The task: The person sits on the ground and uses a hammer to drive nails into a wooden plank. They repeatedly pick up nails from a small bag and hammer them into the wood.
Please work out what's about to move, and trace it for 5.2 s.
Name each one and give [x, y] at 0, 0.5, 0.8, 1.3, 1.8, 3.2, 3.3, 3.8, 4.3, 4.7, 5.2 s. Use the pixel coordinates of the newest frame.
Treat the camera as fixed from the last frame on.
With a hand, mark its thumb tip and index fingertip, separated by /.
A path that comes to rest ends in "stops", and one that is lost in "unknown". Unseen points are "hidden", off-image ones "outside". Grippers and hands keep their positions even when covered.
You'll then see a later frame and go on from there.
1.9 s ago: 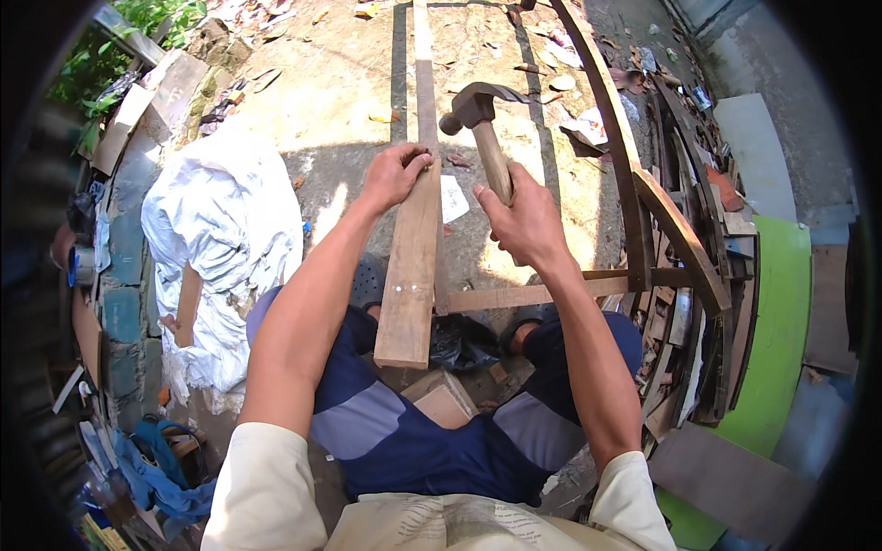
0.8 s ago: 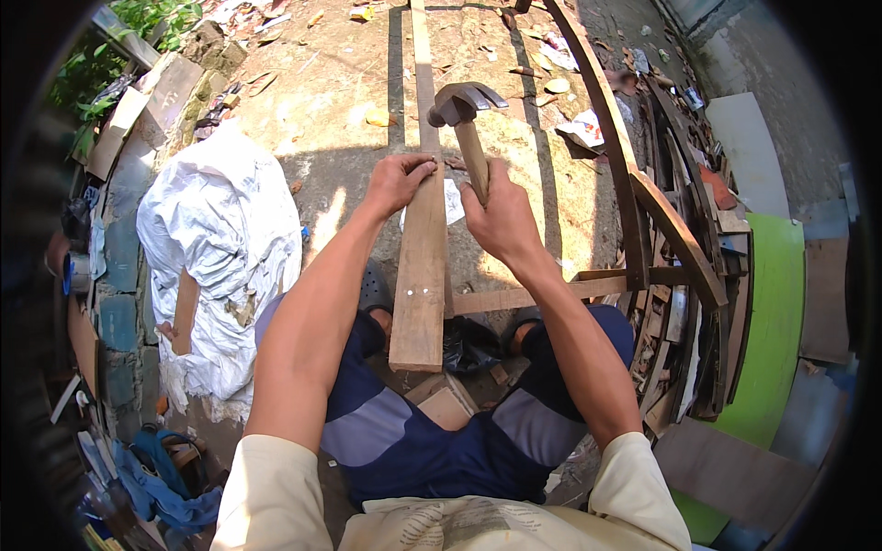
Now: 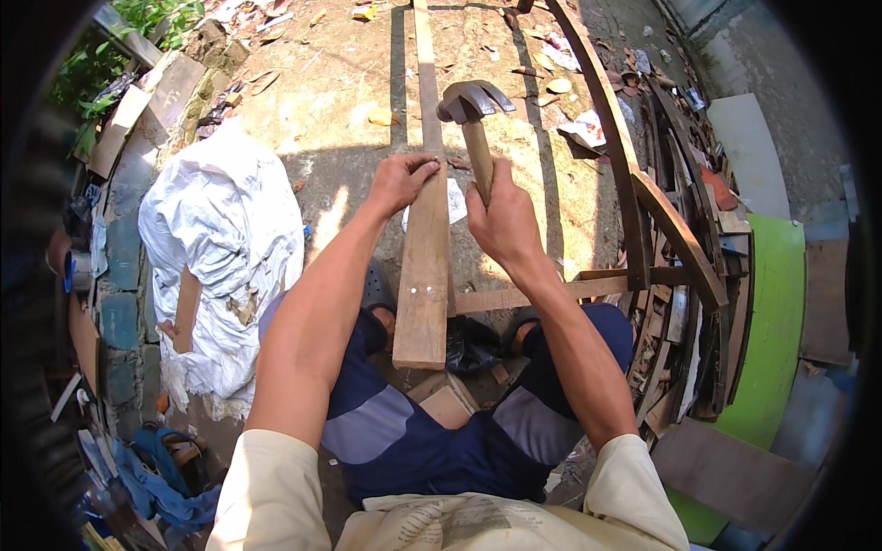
claw hammer with wooden handle: [475, 136] [458, 160] [466, 150] [465, 155] [482, 147] [473, 175] [475, 176] [476, 170] [466, 162] [477, 130] [459, 160]
left hand: [435, 166]/[433, 161] [437, 167]/[436, 162] [436, 166]/[434, 161] [435, 168]/[432, 164] [456, 199]/[438, 204] [458, 215]/[411, 206] [457, 218]/[418, 213] [462, 222]/[403, 204] [463, 222]/[398, 199] [458, 220]/[404, 198] [453, 218]/[398, 192]
right hand: [470, 191]/[487, 178] [473, 208]/[486, 194] [473, 204]/[488, 193] [472, 202]/[486, 191] [480, 199]/[498, 191] [481, 216]/[492, 201] [483, 211]/[493, 196] [482, 211]/[493, 197] [481, 202]/[491, 186] [485, 178]/[494, 165] [473, 186]/[485, 177]

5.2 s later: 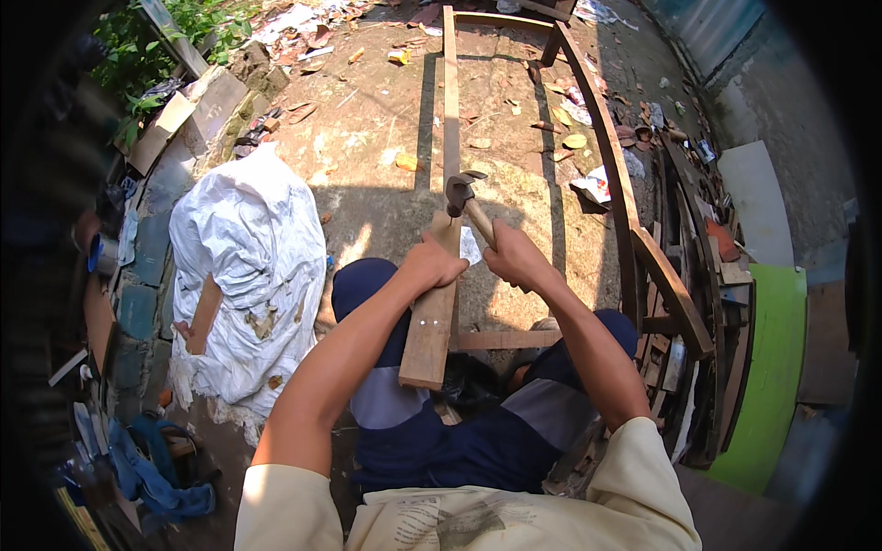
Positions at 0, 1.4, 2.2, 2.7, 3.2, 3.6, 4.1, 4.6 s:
claw hammer with wooden handle: [474, 214] [484, 199] [502, 148] [515, 137] [506, 140] [488, 157] [489, 163] [496, 150]
right hand: [485, 238]/[496, 230] [487, 238]/[498, 229] [496, 202]/[511, 190] [496, 191]/[507, 182] [493, 191]/[506, 180] [493, 211]/[503, 200] [492, 211]/[504, 206] [494, 203]/[505, 194]

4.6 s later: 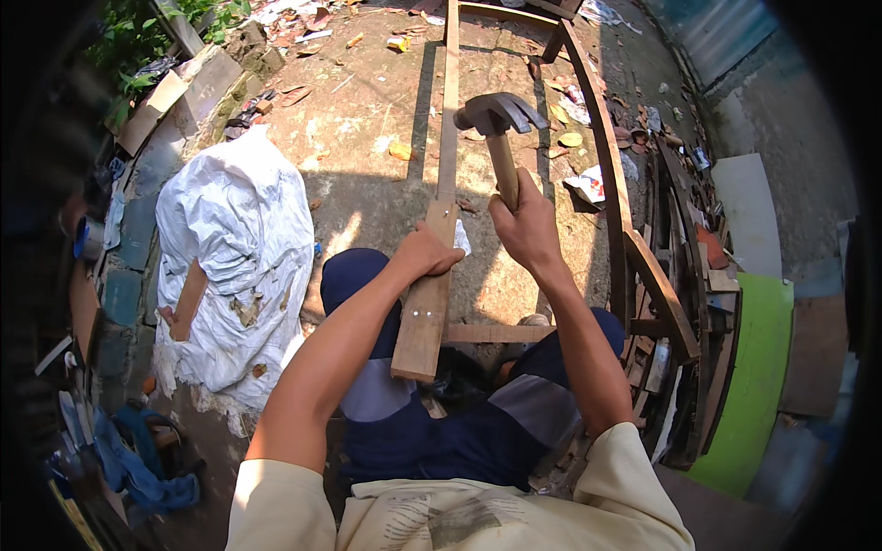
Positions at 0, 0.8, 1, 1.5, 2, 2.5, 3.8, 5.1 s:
claw hammer with wooden handle: [499, 146] [477, 205] [527, 130] [519, 131] [521, 123] [502, 228] [501, 216] [502, 148]
left hand: [460, 255]/[413, 229] [461, 256]/[416, 226] [462, 254]/[415, 231] [459, 252]/[410, 228] [458, 253]/[411, 231] [452, 248]/[408, 236] [448, 200]/[419, 212] [423, 224]/[434, 246]
right hand: [494, 199]/[505, 191] [493, 237]/[500, 229] [509, 184]/[516, 180] [504, 182]/[514, 181] [506, 177]/[514, 174] [485, 258]/[487, 251] [486, 250]/[490, 251] [496, 201]/[506, 193]

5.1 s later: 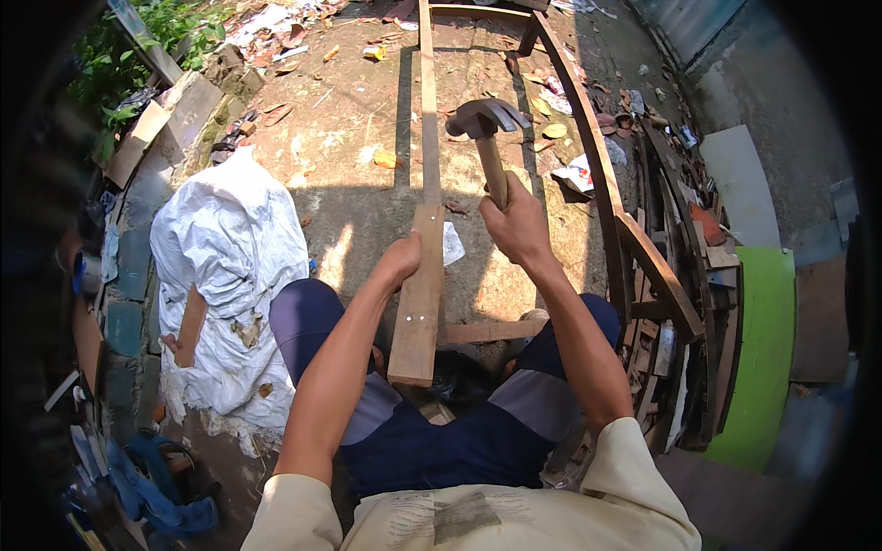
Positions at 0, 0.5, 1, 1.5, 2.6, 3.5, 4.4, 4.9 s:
claw hammer with wooden handle: [488, 147] [486, 130] [500, 132] [475, 176] [464, 173] [528, 260] stops
left hand: [418, 229]/[430, 251] [426, 224]/[436, 252] [422, 229]/[430, 251] [419, 225]/[429, 247] [423, 224]/[418, 244] [448, 239]/[428, 218] [446, 225]/[425, 228] [419, 214]/[435, 241]
right hand: [486, 201]/[496, 192] [481, 187]/[488, 181] [481, 186]/[491, 182] [478, 226]/[478, 217] [477, 222]/[483, 213] [519, 296]/[522, 298] [529, 308]/[531, 311] [525, 302]/[531, 304]

